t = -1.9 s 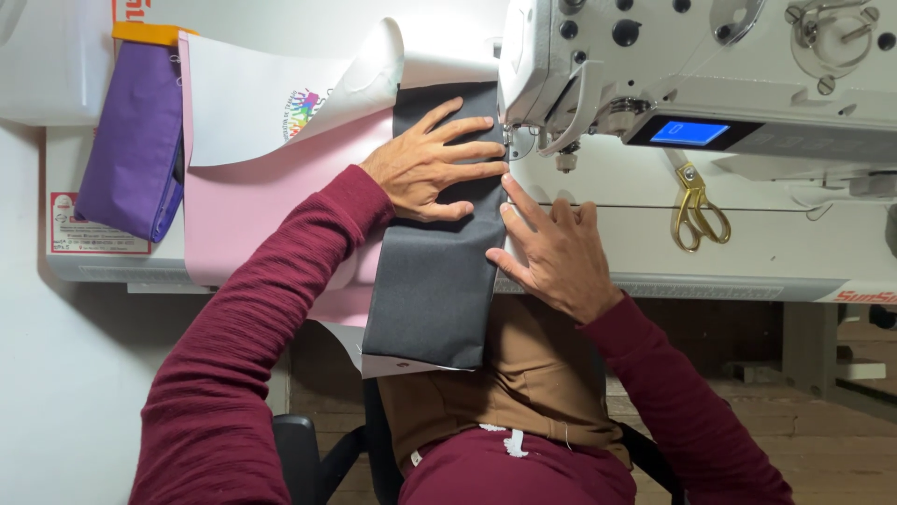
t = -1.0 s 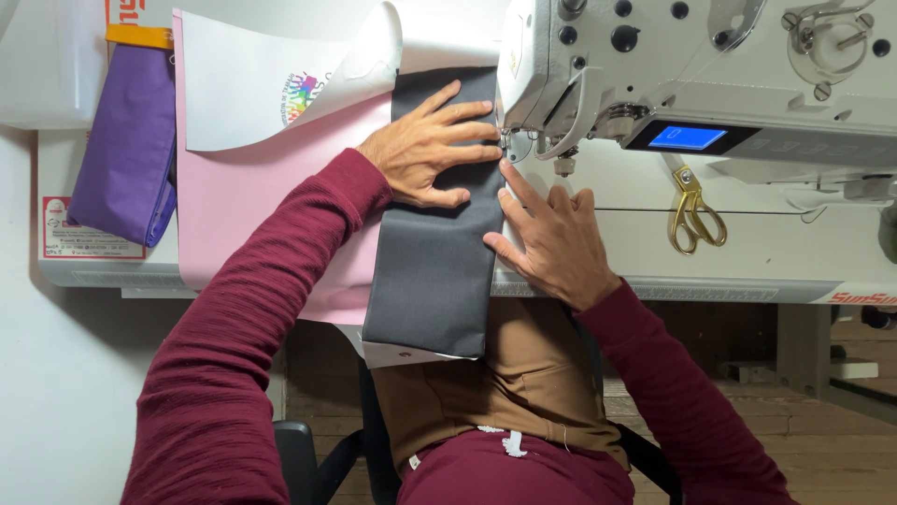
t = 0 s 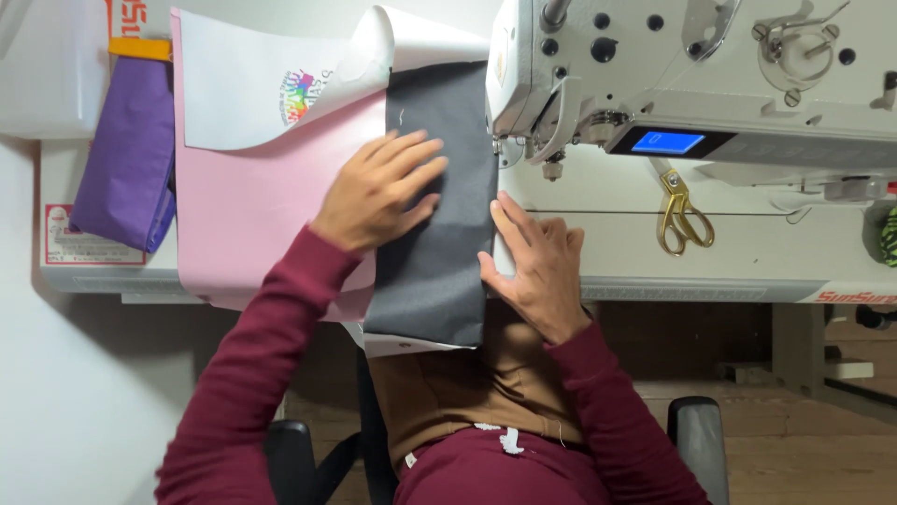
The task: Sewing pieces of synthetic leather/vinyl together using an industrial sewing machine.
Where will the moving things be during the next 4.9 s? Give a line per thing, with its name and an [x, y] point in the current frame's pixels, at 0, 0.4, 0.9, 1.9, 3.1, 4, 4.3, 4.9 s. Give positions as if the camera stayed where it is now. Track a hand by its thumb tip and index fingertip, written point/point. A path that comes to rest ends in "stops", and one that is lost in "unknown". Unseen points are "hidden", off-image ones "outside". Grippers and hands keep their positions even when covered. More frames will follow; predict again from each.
pink, black and white vinyl bag piece: [348, 187] [349, 194] [356, 197] [358, 197] [353, 178] [354, 149] [349, 147] [356, 163]
left hand: [434, 195]/[444, 161] [404, 316]/[380, 282] [396, 335]/[397, 329] [473, 215]/[502, 195] [469, 210]/[496, 178] [470, 182]/[493, 148] [471, 179]/[494, 142] [481, 202]/[499, 178]
right hand: [481, 251]/[493, 203] [488, 249]/[491, 211] [495, 254]/[497, 220] [486, 269]/[495, 226] [482, 252]/[498, 204] [481, 228]/[505, 175] [483, 225]/[502, 172] [495, 236]/[494, 200]

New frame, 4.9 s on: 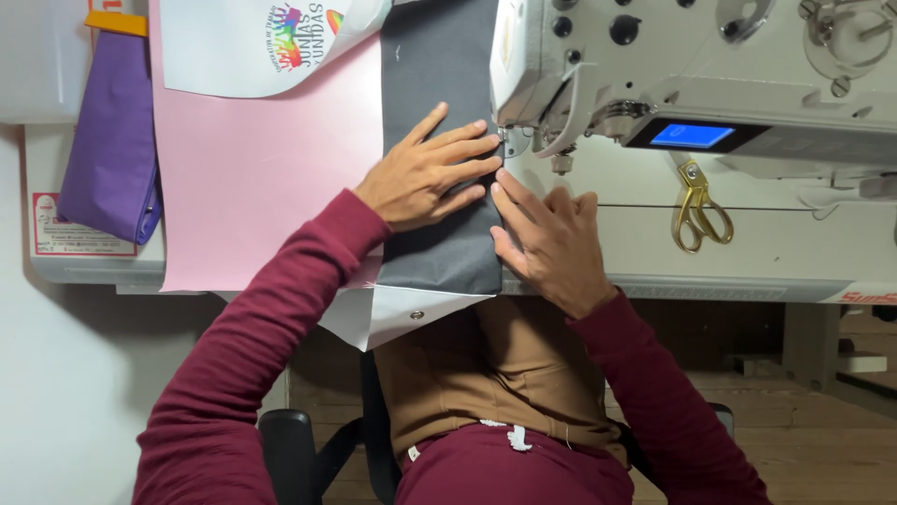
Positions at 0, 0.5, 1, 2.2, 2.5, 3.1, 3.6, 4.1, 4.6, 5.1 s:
pink, black and white vinyl bag piece: [348, 147] [349, 145] [346, 145] [347, 110] [347, 110] [344, 110] [342, 107] [343, 104] [342, 101] [346, 96]
left hand: [481, 187]/[499, 161] [476, 197]/[501, 167] [472, 203]/[493, 181] [473, 172]/[492, 140] [475, 169]/[493, 137] [472, 216]/[496, 174] [464, 210]/[494, 178] [466, 208]/[492, 178] [467, 213]/[499, 174] [469, 208]/[498, 166]
right hand: [496, 222]/[494, 184] [492, 233]/[494, 194] [491, 235]/[495, 194] [495, 205]/[508, 155] [496, 204]/[508, 155] [485, 231]/[494, 190] [485, 231]/[498, 189] [491, 230]/[496, 195] [488, 231]/[497, 189] [491, 226]/[505, 181]

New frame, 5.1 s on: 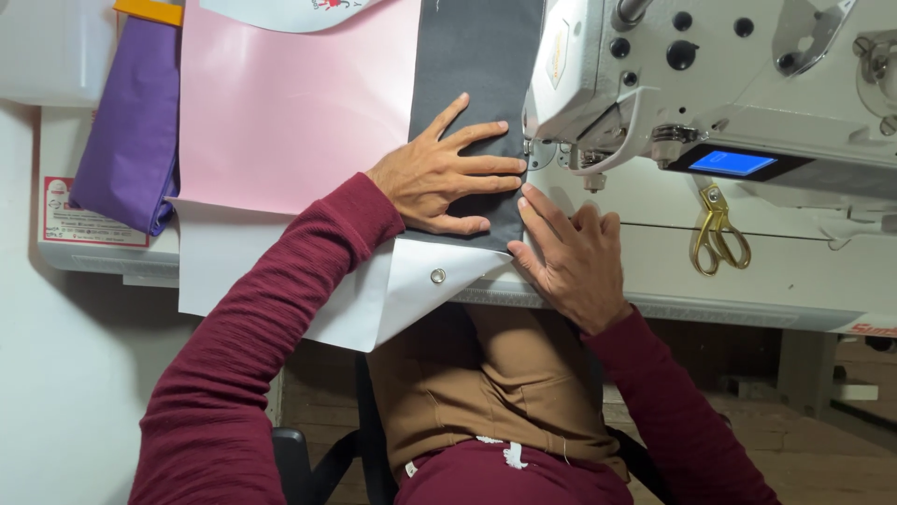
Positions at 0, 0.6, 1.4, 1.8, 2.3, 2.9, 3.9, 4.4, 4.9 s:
pink, black and white vinyl bag piece: [370, 101] [370, 88] [370, 76] [370, 72] [373, 80] stops
left hand: [487, 220]/[519, 180] [490, 208]/[516, 165] [491, 188]/[524, 154] [496, 246]/[515, 209] [497, 243]/[506, 215] [495, 240]/[511, 218] [496, 243]/[521, 218] [496, 251]/[515, 214] [496, 247]/[513, 211]
right hand: [510, 240]/[527, 196] [515, 224]/[532, 182] [520, 210]/[531, 176] [519, 222]/[531, 183] [510, 255]/[518, 211] [533, 249]/[527, 215] [525, 241]/[526, 213] [525, 243]/[525, 214] [525, 237]/[527, 206]

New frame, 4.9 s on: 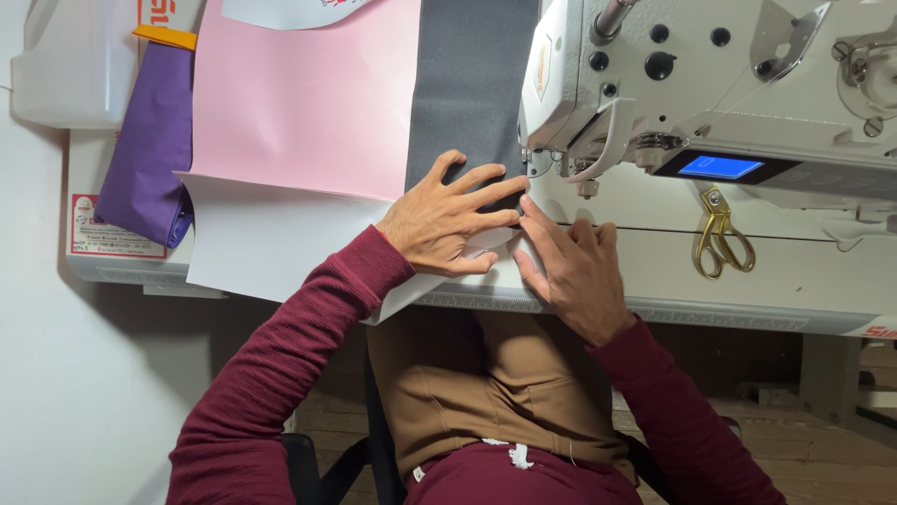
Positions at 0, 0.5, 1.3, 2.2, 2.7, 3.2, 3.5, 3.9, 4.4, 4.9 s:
pink, black and white vinyl bag piece: [373, 90] [375, 85] [375, 70] [379, 53] [380, 57] [378, 61] [375, 59] [376, 56] [377, 46] [371, 40]
left hand: [492, 251]/[509, 216] [490, 240]/[513, 206] [484, 222]/[518, 192] [479, 202]/[513, 181] [504, 199]/[528, 183] [495, 204]/[529, 184] [496, 200]/[527, 177] [500, 195]/[523, 174] [501, 183]/[522, 162] [498, 174]/[518, 158]
right hand: [521, 242]/[522, 211] [519, 238]/[527, 204] [512, 227]/[531, 190] [508, 232]/[529, 185] [528, 233]/[535, 188] [525, 228]/[536, 188] [521, 220]/[534, 180] [511, 219]/[535, 176] [508, 217]/[536, 167] [592, 240]/[608, 190]

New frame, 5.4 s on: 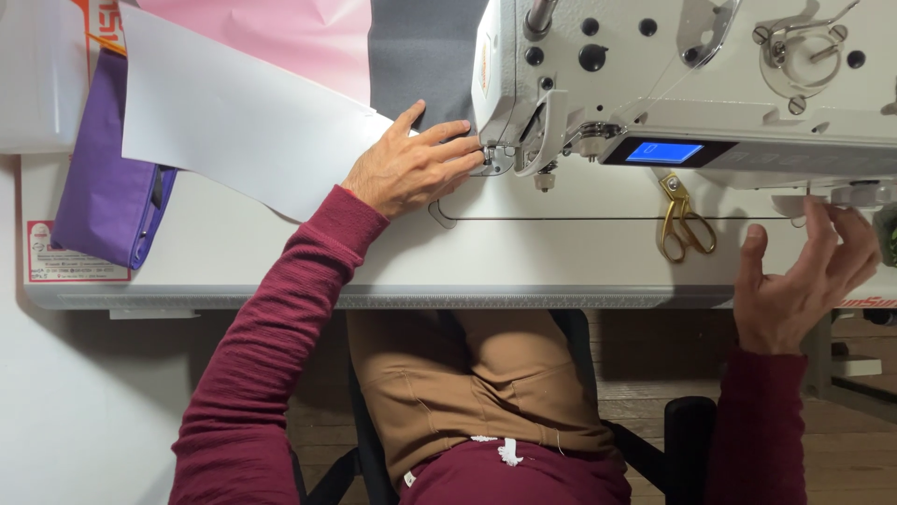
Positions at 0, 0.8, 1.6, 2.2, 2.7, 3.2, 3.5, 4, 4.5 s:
pink, black and white vinyl bag piece: [325, 50] [328, 50] [326, 44] [323, 44] [312, 53] [318, 60] [305, 86] [259, 149] [254, 147]
gold-handled scissors: [680, 208] [680, 208] [680, 208] [680, 208] [680, 208] [680, 208] [680, 208] [663, 234] [498, 289]
left hand: [463, 176]/[476, 153] [459, 174]/[470, 154] [459, 172]/[473, 146] [463, 172]/[474, 149] [466, 174]/[481, 153] [465, 175]/[481, 156] [453, 198]/[455, 186] [431, 228]/[431, 219] [424, 223]/[432, 212]
right hand: [756, 222]/[798, 200] [730, 227]/[808, 201] [719, 228]/[752, 205] [793, 221]/[850, 202] unknown

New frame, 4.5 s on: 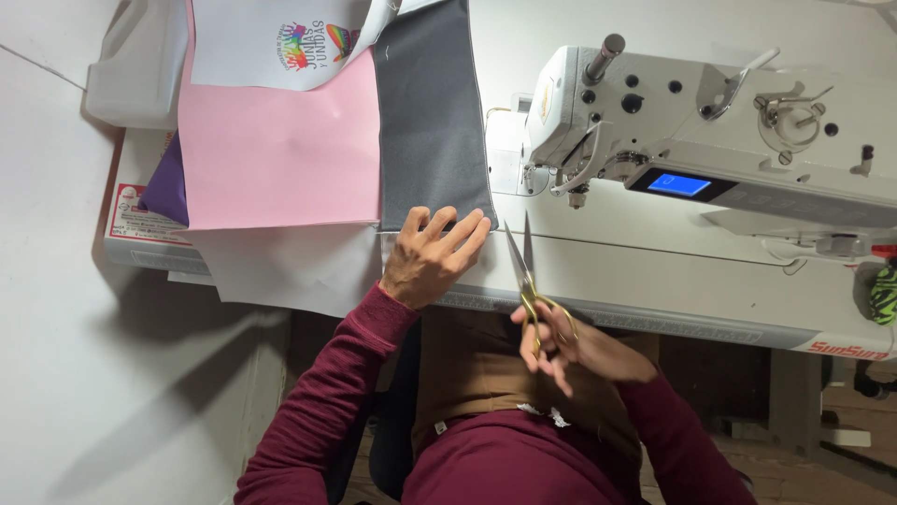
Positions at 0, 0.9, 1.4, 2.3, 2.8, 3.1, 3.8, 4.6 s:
pink, black and white vinyl bag piece: [345, 149] [339, 152] [348, 185] [459, 396] outside [479, 466] [462, 447] outside
gold-handled scissors: [530, 295] [609, 289] [704, 267] [752, 373] stops
left hand: [472, 231]/[481, 222] [464, 264]/[433, 213] [439, 288]/[380, 224] [452, 429]/[450, 412] [454, 459]/[437, 435] [439, 418]/[424, 393] [434, 405]/[420, 369] outside/[495, 457]
right hand: [553, 306]/[518, 310] [604, 322]/[607, 301] [693, 287]/[702, 264] outside/[553, 386] outside outside outside/[581, 494] outside

